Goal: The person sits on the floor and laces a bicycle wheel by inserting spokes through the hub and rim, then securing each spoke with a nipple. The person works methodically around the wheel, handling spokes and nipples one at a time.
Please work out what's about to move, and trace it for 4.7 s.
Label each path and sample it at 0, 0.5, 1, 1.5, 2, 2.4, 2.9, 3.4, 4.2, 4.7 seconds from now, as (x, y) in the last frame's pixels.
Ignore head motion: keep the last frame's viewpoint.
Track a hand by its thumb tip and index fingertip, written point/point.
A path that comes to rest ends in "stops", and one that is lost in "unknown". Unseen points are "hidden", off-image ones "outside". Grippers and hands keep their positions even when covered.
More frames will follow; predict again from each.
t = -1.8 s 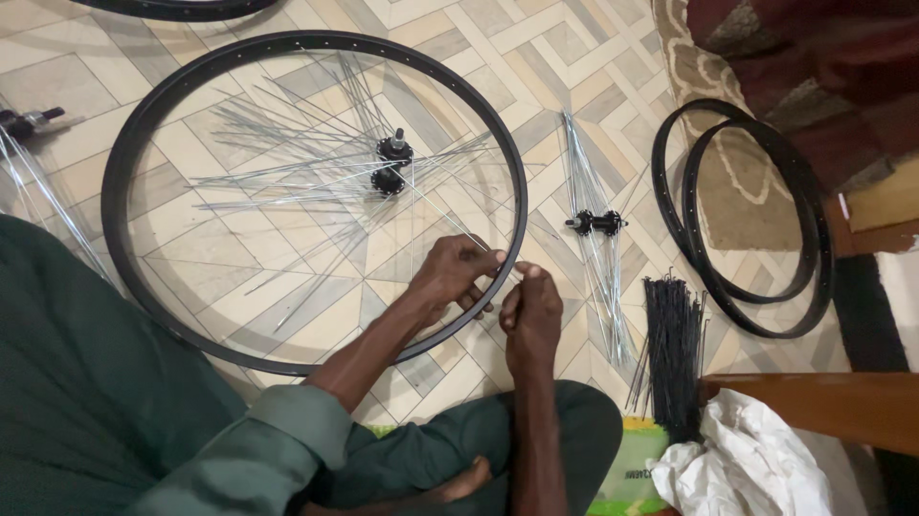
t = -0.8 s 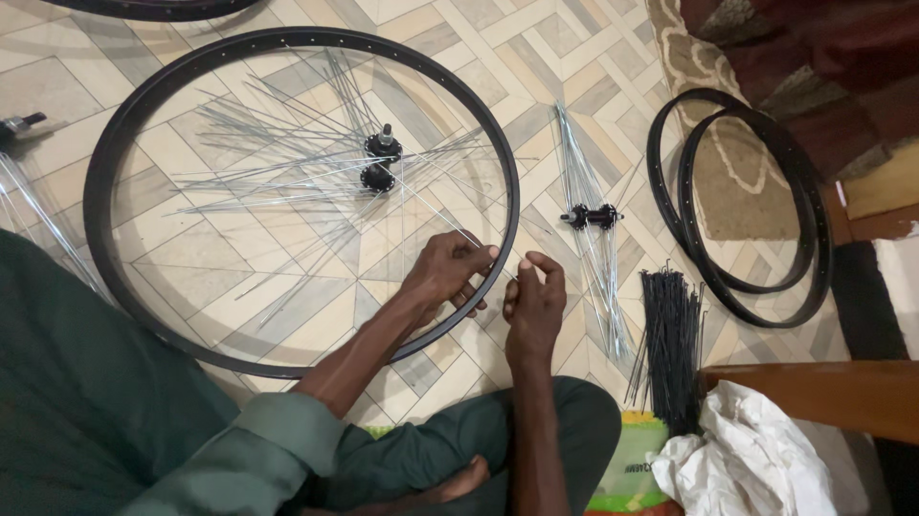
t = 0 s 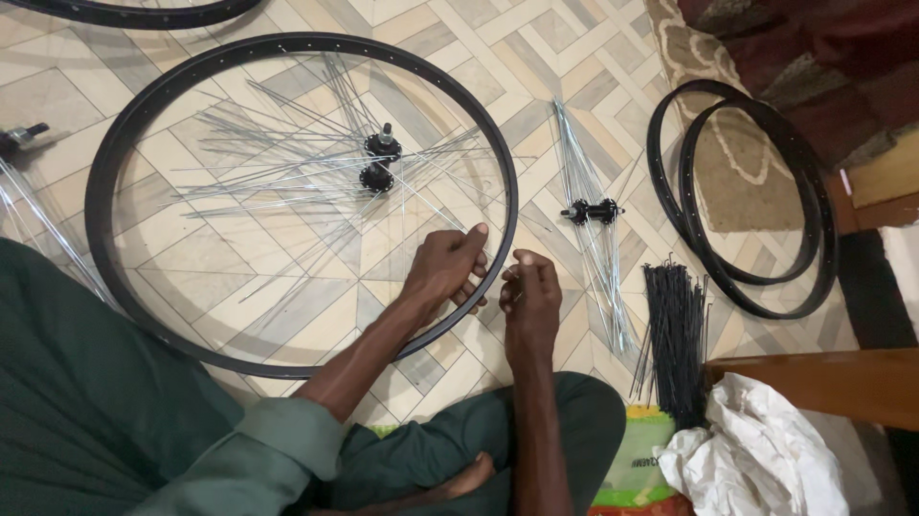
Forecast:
large black bicycle rim: (302, 205) (315, 202) (324, 208) (330, 201) (328, 201) (317, 196) stops
left hand: (483, 224)/(482, 266) (483, 270)/(482, 239) (464, 284)/(465, 290) (491, 249)/(487, 255) (506, 252)/(500, 264) (496, 253)/(488, 262) (496, 254)/(486, 262) (495, 255)/(486, 263) (495, 253)/(486, 263) (490, 243)/(482, 255)
right hand: (529, 260)/(517, 256) (532, 264)/(492, 270) (518, 272)/(509, 261) (524, 293)/(528, 264) (541, 280)/(532, 280) (532, 292)/(528, 285) (530, 298)/(533, 294) (526, 298)/(529, 292) (534, 280)/(521, 278) (525, 283)/(521, 276)

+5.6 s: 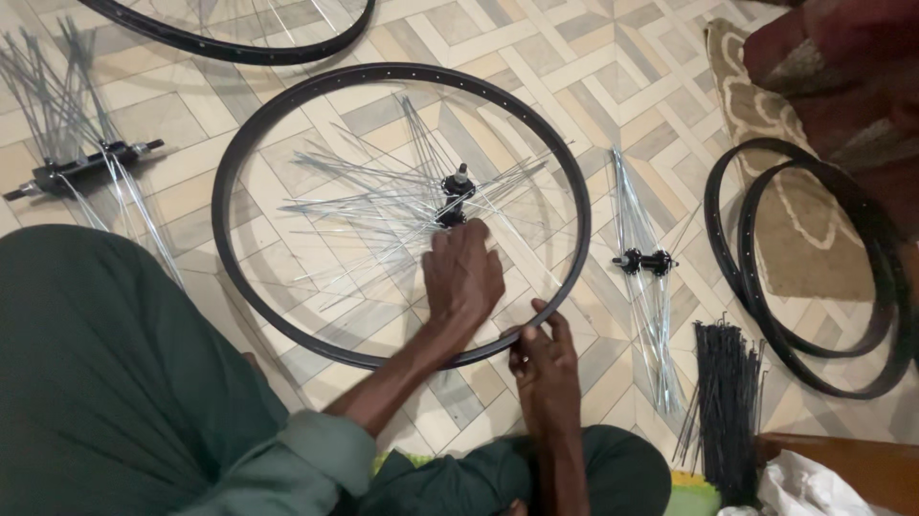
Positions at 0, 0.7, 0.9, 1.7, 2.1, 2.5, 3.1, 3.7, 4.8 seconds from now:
black hub with silver spokes: (455, 199) (458, 196) (457, 197) (460, 192) (457, 193) (457, 191) (454, 179) (451, 178) (439, 182)
left hand: (498, 254)/(482, 237) (416, 255)/(424, 214) (419, 243)/(413, 237) (438, 214)/(453, 185) (444, 218)/(450, 191) (449, 242)/(433, 198) (405, 187)/(418, 171) (423, 180)/(418, 172) (406, 150)/(414, 154)

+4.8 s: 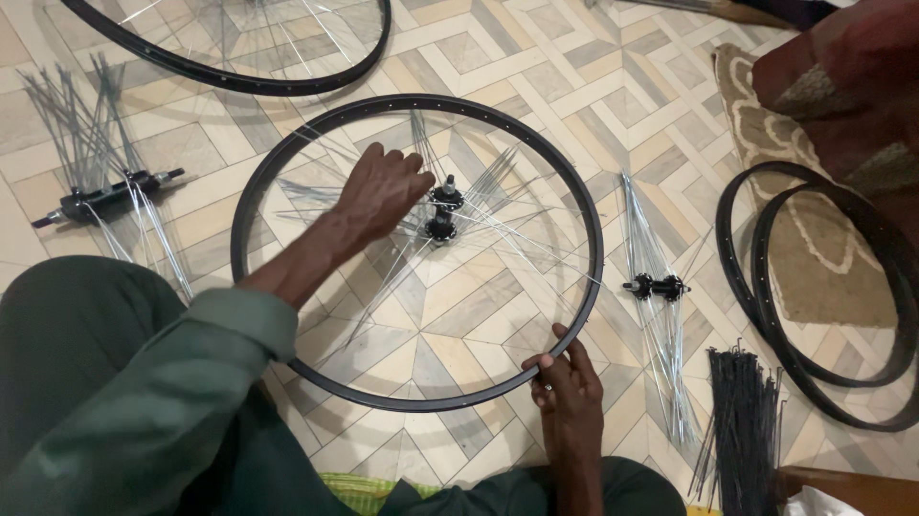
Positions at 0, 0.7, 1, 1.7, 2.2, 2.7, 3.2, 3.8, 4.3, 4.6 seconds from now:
large black bicycle rim: (416, 252) (417, 255) (416, 256) (416, 258) (412, 256) (421, 257) (401, 258) (397, 247) stops
left hand: (411, 185)/(418, 188) (405, 190)/(411, 190) (405, 227)/(419, 196) (389, 225)/(410, 208) (533, 243)/(542, 238) (500, 300)/(491, 297) (544, 320)/(540, 324) (547, 305)/(541, 308) (549, 301)/(544, 307) (548, 309)/(544, 315)
right hand: (547, 357)/(555, 329) (546, 357)/(555, 330) (546, 359)/(554, 329) (546, 357)/(556, 330) (546, 355)/(554, 326) (569, 353)/(571, 316) (588, 366)/(586, 343) (588, 356)/(579, 353) (583, 355)/(576, 349) (580, 355)/(579, 348)

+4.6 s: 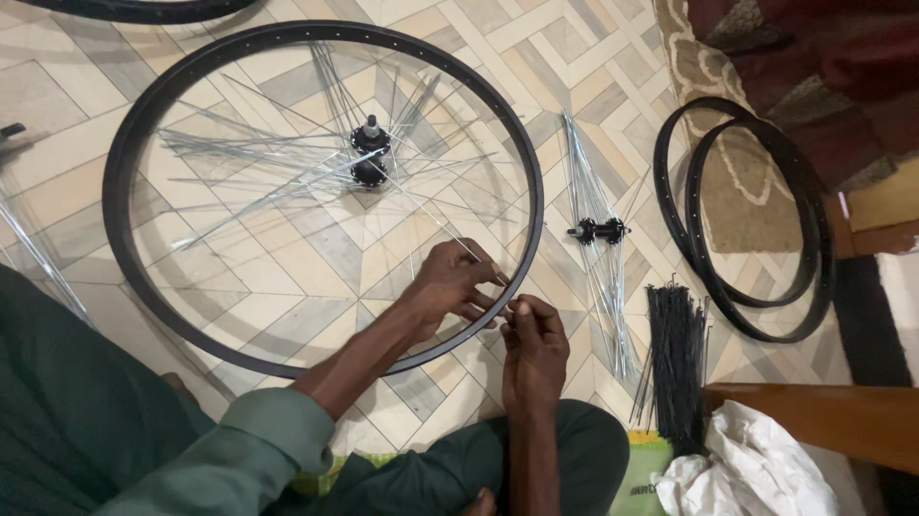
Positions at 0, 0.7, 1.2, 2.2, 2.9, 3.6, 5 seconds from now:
large black bicycle rim: (323, 199) (315, 202) (321, 207) (308, 208) (316, 200) (327, 207) (305, 200)
left hand: (496, 266)/(491, 272) (495, 266)/(496, 284) (499, 264)/(498, 286) (484, 247)/(486, 271) (495, 251)/(489, 270) (506, 259)/(497, 278) (501, 262)/(491, 283)
right hand: (526, 310)/(525, 302) (525, 299)/(520, 294) (526, 300)/(523, 295) (517, 293)/(511, 288) (524, 295)/(522, 286) (532, 298)/(528, 289) (537, 279)/(522, 281)

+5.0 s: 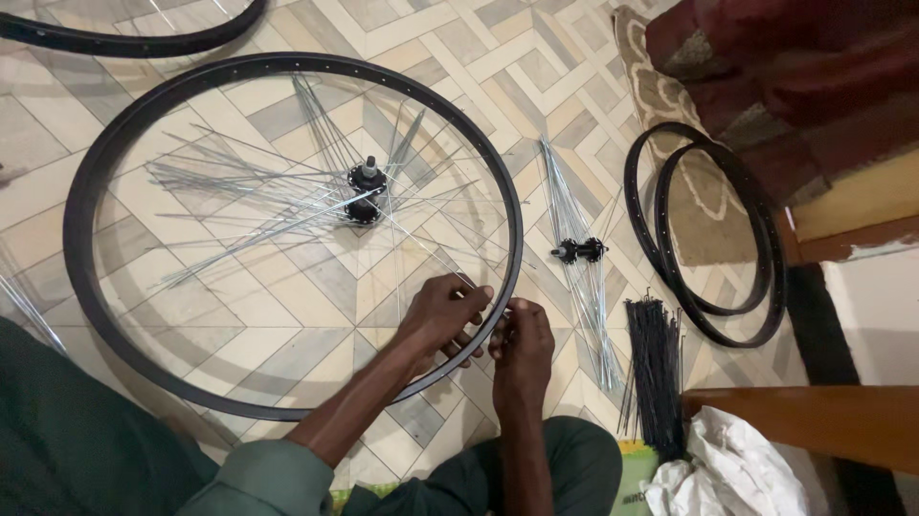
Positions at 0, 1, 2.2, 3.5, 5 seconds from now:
large black bicycle rim: (293, 236) (314, 239) (318, 232) (313, 226) (322, 229)
left hand: (489, 289)/(480, 309) (448, 303)/(426, 288) (497, 302)/(487, 309) (496, 304)/(483, 312) (486, 296)/(481, 298)
right hand: (523, 304)/(509, 306) (517, 298)/(492, 308) (529, 332)/(525, 331) (511, 342)/(513, 331) (511, 332)/(505, 323)

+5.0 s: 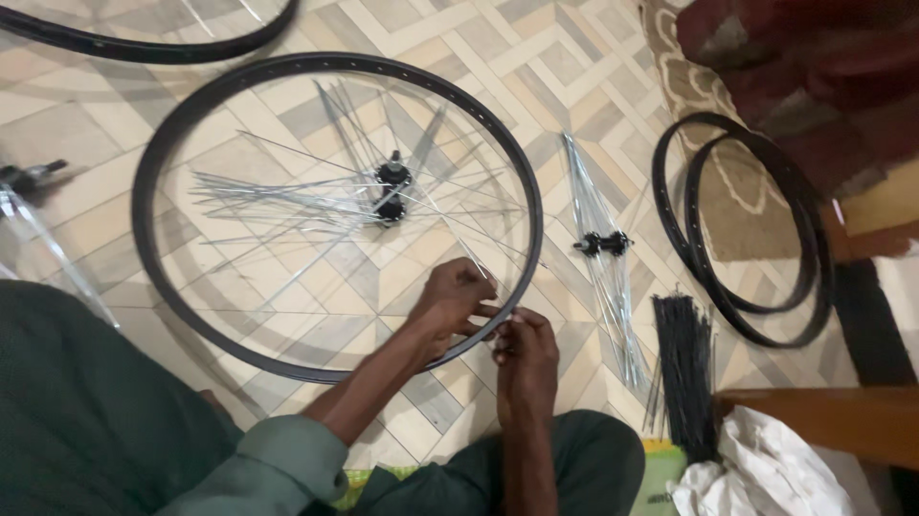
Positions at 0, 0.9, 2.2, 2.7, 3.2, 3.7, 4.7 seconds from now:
large black bicycle rim: (336, 218) (363, 226) (371, 226) (361, 217) (339, 213) stops
black hub with silver spokes: (391, 193) (393, 194) (396, 190) (398, 188) (381, 178) stops
left hand: (495, 283)/(490, 286) (366, 224)/(356, 227) (390, 244)/(411, 233) (484, 314)/(484, 334) (497, 277)/(489, 278) (491, 271)/(481, 273) (489, 266)/(482, 272)
right hand: (521, 319)/(515, 311) (514, 319)/(499, 314) (554, 319)/(512, 314) (535, 309)/(513, 304) (543, 324)/(539, 315) (539, 322)/(538, 311) (522, 309)/(526, 303)

